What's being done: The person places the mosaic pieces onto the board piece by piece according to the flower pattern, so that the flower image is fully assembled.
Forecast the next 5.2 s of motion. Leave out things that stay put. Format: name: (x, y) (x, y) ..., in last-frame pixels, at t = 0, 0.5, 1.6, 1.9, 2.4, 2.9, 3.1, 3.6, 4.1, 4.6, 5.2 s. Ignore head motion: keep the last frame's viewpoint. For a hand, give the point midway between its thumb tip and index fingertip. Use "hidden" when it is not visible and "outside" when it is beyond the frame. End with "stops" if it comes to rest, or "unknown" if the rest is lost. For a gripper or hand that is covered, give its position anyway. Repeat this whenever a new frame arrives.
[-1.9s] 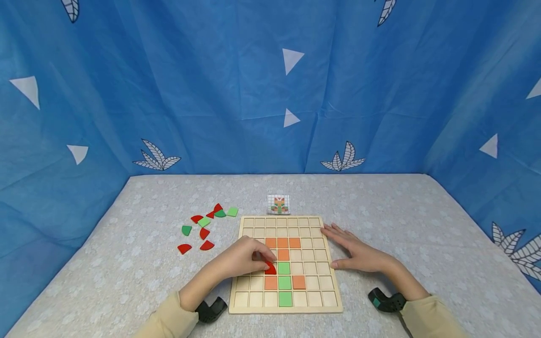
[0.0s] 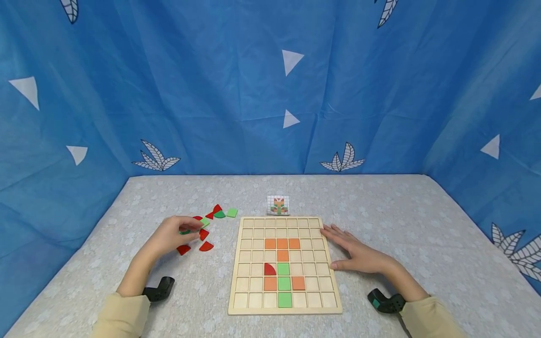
red quarter-circle mosaic piece: (204, 235) (203, 234) (203, 231) (205, 227) (220, 227) (242, 250) (249, 263) (255, 278) (257, 281) stops
left hand: (199, 233) (201, 234) (199, 232) (200, 229) (216, 230) (239, 253) (248, 267) (256, 283) (259, 287) (259, 288) (238, 261)

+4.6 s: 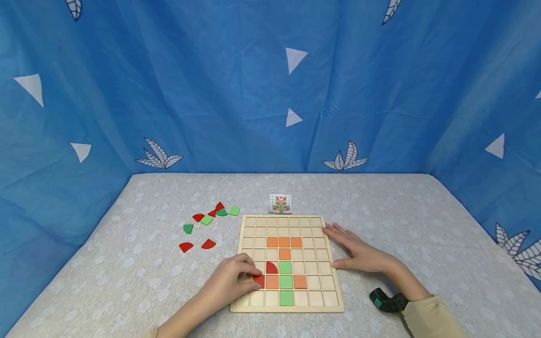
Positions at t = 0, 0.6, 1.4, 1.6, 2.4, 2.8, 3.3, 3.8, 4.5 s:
dark green quarter-circle mosaic piece: (188, 228) (188, 228) (188, 228) (188, 228) (186, 226) (185, 227) (185, 227) (187, 228) (206, 224)
left hand: (261, 286) (240, 259) (184, 230) (186, 230) (184, 229) (184, 230) (185, 230) (187, 230) (208, 227)

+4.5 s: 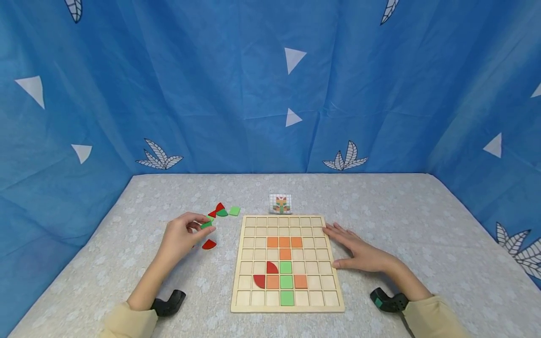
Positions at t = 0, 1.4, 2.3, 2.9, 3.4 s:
dark green quarter-circle mosaic piece: (206, 224) (267, 244) (273, 254) stops
left hand: (208, 228) (273, 249) (275, 257) (271, 253) (222, 236)

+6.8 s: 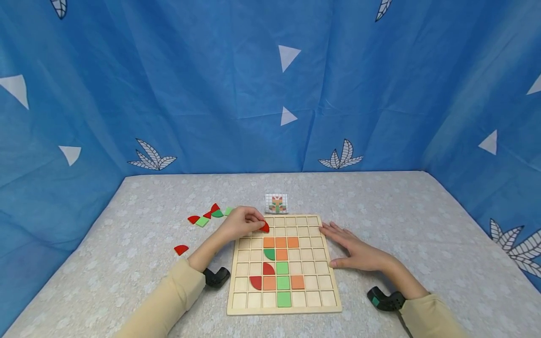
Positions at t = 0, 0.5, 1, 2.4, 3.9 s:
left hand: (263, 226) (267, 226) (267, 230) (266, 230) (204, 237)

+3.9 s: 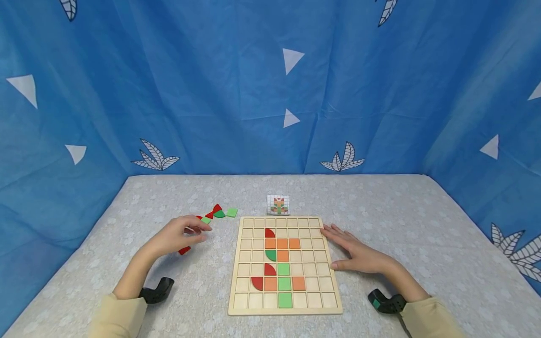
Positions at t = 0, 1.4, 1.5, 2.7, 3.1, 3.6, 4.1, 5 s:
red quarter-circle mosaic piece: (183, 251) (184, 244) (184, 244) (203, 243) (228, 230) (261, 219) (283, 224) (293, 231)
left hand: (206, 236) (184, 249) (184, 248) (201, 240) (226, 229) (262, 218) (284, 223) (295, 229)

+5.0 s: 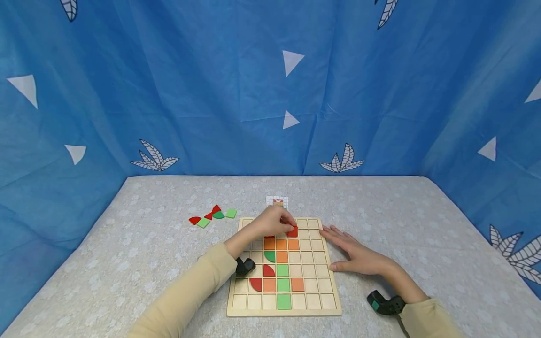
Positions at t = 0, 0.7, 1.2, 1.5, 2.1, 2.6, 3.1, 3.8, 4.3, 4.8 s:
left hand: (294, 230) (294, 232) (293, 233) (292, 233) (280, 217) (222, 212) (218, 216) (222, 217) stops

